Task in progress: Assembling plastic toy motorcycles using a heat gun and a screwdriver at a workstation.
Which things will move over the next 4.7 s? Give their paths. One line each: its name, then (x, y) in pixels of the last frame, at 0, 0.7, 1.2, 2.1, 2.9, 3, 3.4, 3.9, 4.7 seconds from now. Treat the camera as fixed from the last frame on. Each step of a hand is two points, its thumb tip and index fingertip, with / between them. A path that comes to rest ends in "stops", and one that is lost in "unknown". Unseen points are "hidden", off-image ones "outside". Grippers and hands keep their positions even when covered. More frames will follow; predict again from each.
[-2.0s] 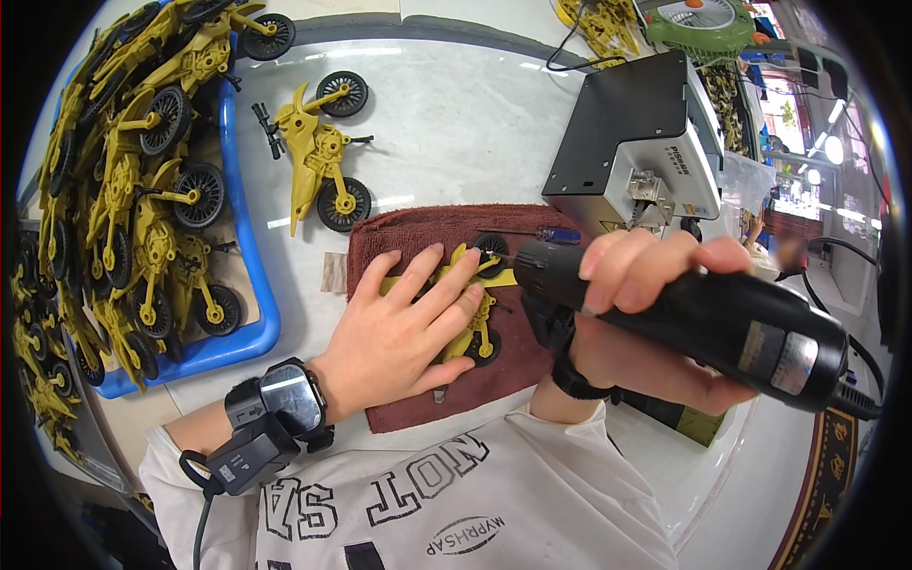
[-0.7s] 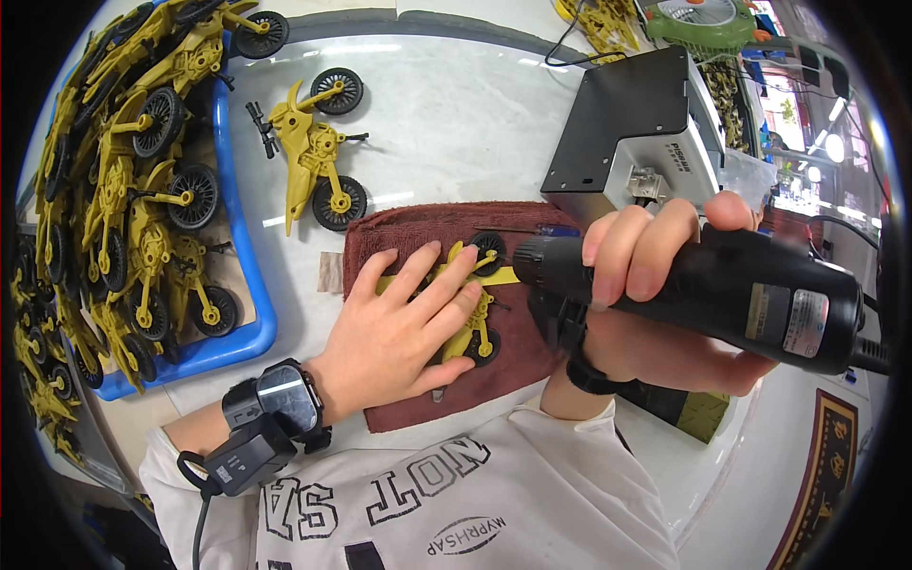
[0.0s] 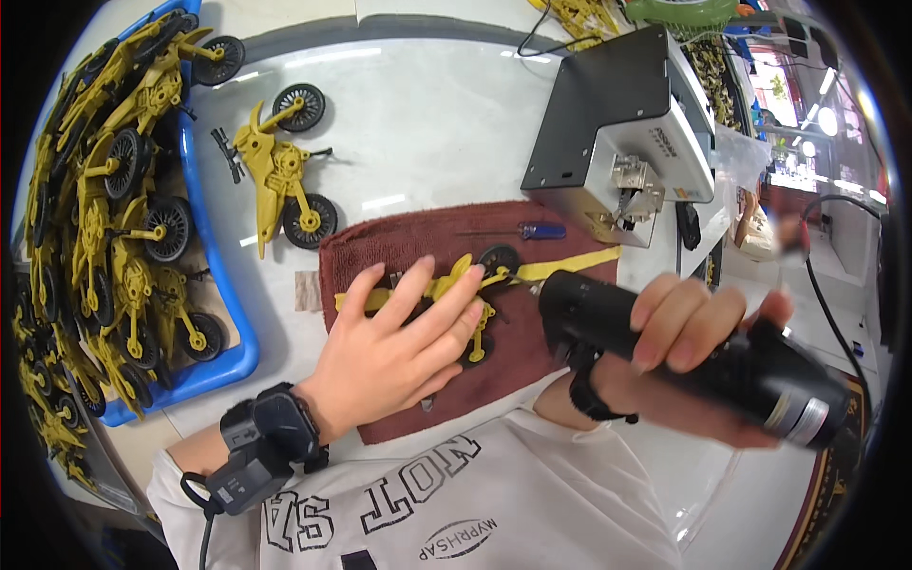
black electric screwdriver: (687, 353) (771, 252) (661, 450) (698, 388) (591, 498) (581, 492) (572, 499) (705, 375) (689, 384)
yellow toy motorcycle: (459, 311) (442, 326) (446, 321) (442, 320) (449, 323) (444, 323) (453, 322) (396, 369) hidden
left hand: (449, 369)/(465, 309) (432, 391)/(457, 311) (435, 395)/(451, 312) (428, 393)/(459, 320) (432, 396)/(460, 316) (429, 395)/(458, 316) (433, 388)/(467, 314) (378, 413)/(434, 364) (264, 229)/(275, 113)
right hand: (771, 462)/(792, 268) (795, 228)/(805, 204) (680, 532)/(779, 393) (739, 469)/(787, 338) (585, 569)/(705, 449) (566, 563)/(685, 456) (506, 533)/(581, 463) (742, 400)/(747, 339) (717, 407)/(719, 336)

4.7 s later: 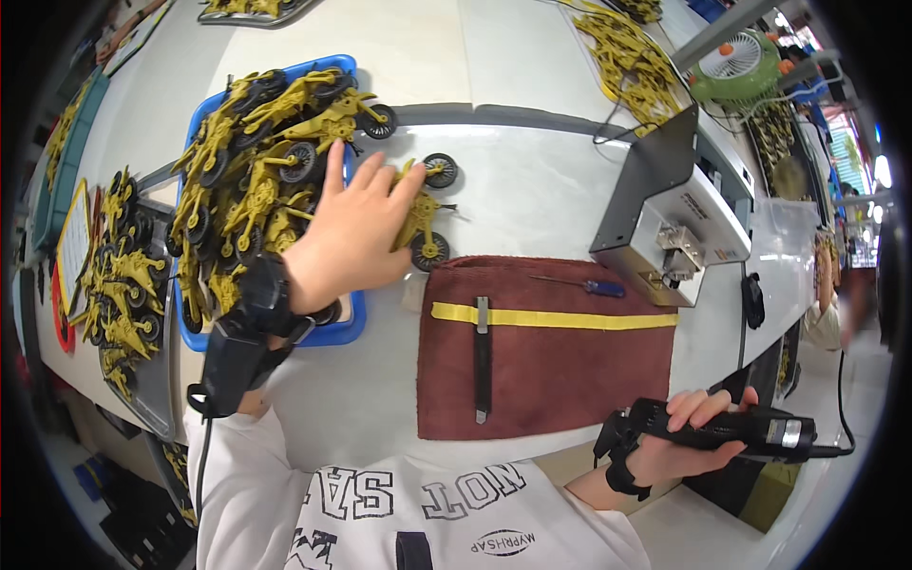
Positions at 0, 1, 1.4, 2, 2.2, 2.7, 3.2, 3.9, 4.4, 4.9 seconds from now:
black electric screwdriver: (720, 427) (789, 342) (743, 370) (677, 330) (667, 314) (787, 341) (705, 399) (665, 384) (668, 381) (661, 380)
yellow toy motorcycle: (416, 214) (510, 346) stops
left hand: (393, 242)/(417, 163) (491, 397)/(527, 326) (500, 392)/(523, 323) (497, 398)/(530, 346) (500, 401)/(531, 346) (501, 400)/(528, 348) (496, 399)/(528, 346) (509, 376)/(505, 352) (501, 365)/(499, 352) (507, 372)/(506, 347)
right hand: (744, 450)/(752, 383) (813, 384)/(829, 285) (766, 440)/(796, 303) (696, 405)/(713, 263) (664, 382)/(687, 254) (832, 393)/(844, 296) (735, 478)/(779, 331) (724, 449)/(732, 299) (730, 438)/(733, 295) (722, 446)/(726, 290)

